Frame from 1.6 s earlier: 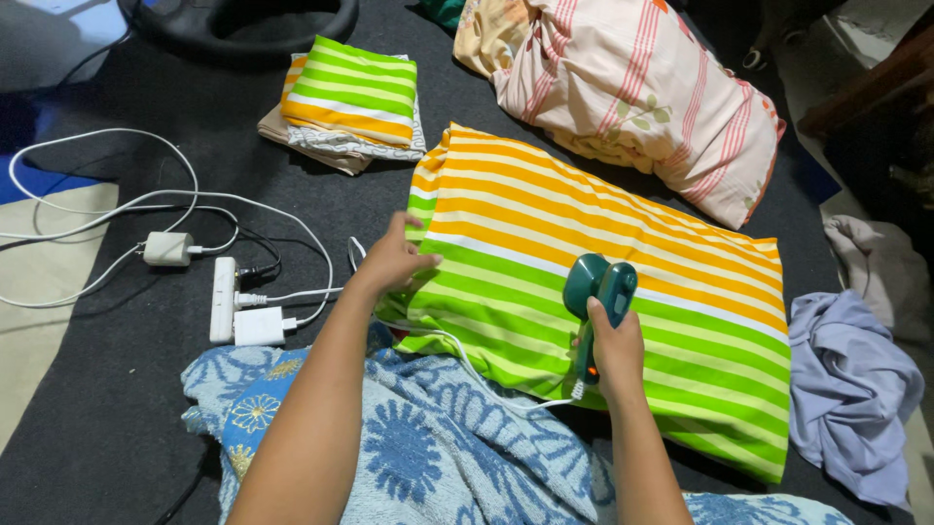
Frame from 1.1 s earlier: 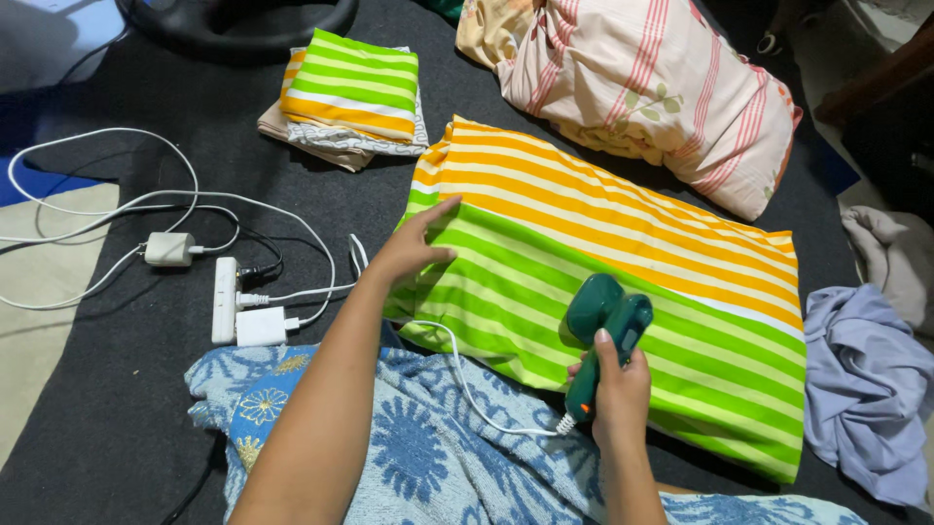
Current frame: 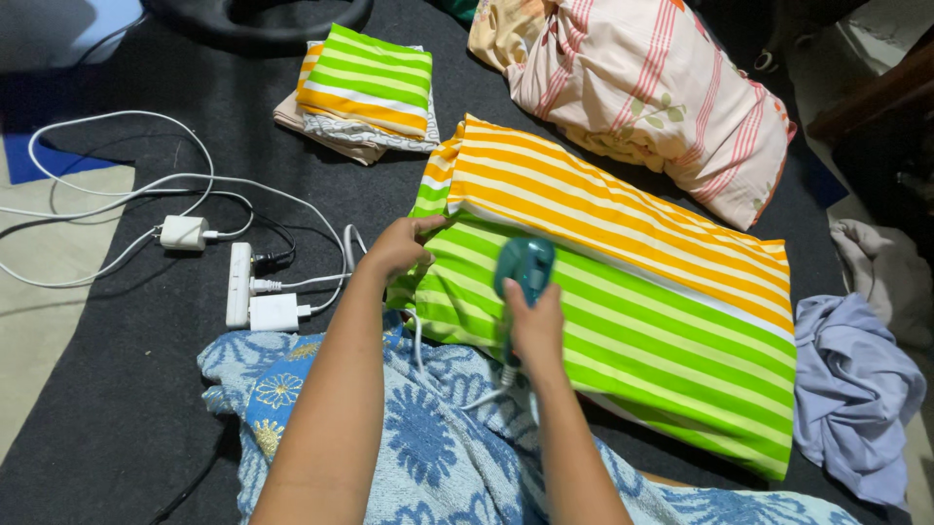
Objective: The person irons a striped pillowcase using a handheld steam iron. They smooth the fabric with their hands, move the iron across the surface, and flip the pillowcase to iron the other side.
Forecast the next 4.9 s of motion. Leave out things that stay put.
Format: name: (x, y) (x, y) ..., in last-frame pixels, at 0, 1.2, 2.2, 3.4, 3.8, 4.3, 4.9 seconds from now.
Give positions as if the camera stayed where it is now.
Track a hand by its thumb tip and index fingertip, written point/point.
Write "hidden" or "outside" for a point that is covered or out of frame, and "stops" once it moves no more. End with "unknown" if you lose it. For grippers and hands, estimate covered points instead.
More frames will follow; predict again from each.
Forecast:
dark green handheld steam iron: (524, 277) (498, 280) (560, 315) (575, 317) (479, 271) (557, 309) (507, 287)
right hand: (508, 283)/(530, 292) (488, 293)/(513, 298) (543, 328)/(552, 334) (553, 316)/(568, 327) (460, 285)/(489, 285) (536, 312)/(551, 321) (490, 300)/(515, 306)

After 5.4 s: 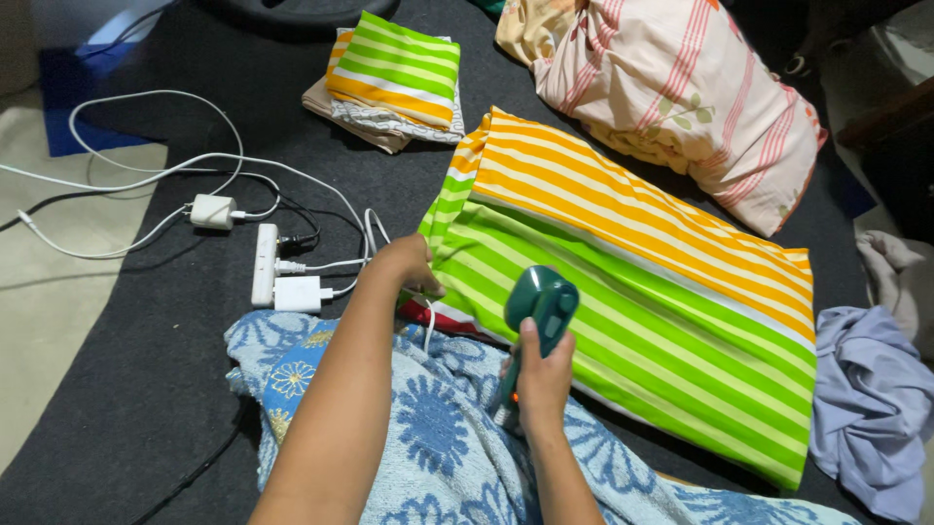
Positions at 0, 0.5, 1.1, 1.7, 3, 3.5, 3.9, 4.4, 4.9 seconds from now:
dark green handheld steam iron: (541, 311) (558, 317) (512, 292) (560, 314) (569, 319) (627, 339) (606, 326) (611, 342) (628, 339)
green and orange striped pillowcase: (623, 289) (627, 294) (622, 288) (619, 292) (623, 290) (630, 286) (610, 288) (607, 287) (593, 281)
left hand: (437, 289)/(427, 262) (445, 259)/(471, 243) (448, 245)/(479, 213) (455, 239)/(477, 217) (443, 240)/(453, 241) (500, 235)/(452, 208) (473, 206)/(435, 199) (506, 295)/(504, 265) (499, 356)/(505, 345)
right hand: (528, 323)/(538, 331) (542, 327)/(549, 336) (492, 303)/(513, 307) (535, 313)/(551, 323) (559, 332)/(572, 339) (610, 339)/(621, 351) (590, 329)/(601, 338) (599, 347)/(605, 354) (612, 348)/(621, 356)

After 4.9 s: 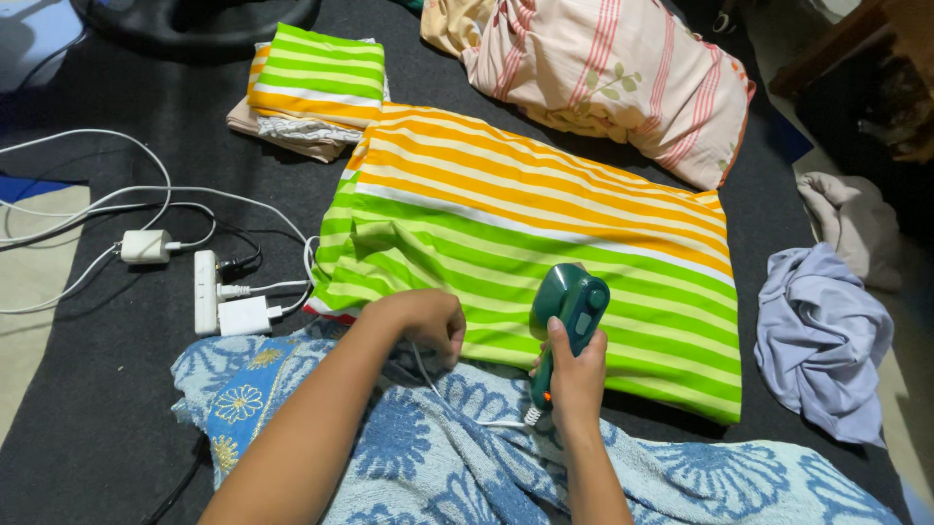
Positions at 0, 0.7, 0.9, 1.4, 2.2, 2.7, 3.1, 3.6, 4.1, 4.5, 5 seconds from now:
dark green handheld steam iron: (569, 311) (462, 282) (534, 295) (461, 268) (474, 259) (559, 288) (480, 255) (578, 284) (488, 235) (581, 276) (580, 246)
left hand: (450, 348)/(456, 336) (415, 292)/(417, 214) (420, 263)/(409, 206) (411, 299)/(400, 200) (429, 291)/(416, 210) (429, 292)/(418, 208) (427, 294)/(417, 208) (427, 294)/(418, 209) (426, 294)/(416, 207) (442, 289)/(442, 220) (460, 286)/(452, 282)
right hand: (553, 322)/(566, 328) (454, 302)/(477, 299) (515, 307)/(534, 313) (448, 280)/(472, 280) (460, 274)/(486, 273) (535, 290)/(555, 302) (468, 269)/(490, 265) (554, 279)/(571, 292) (479, 242)/(498, 247) (573, 266)/(576, 279) (570, 248)/(569, 257)

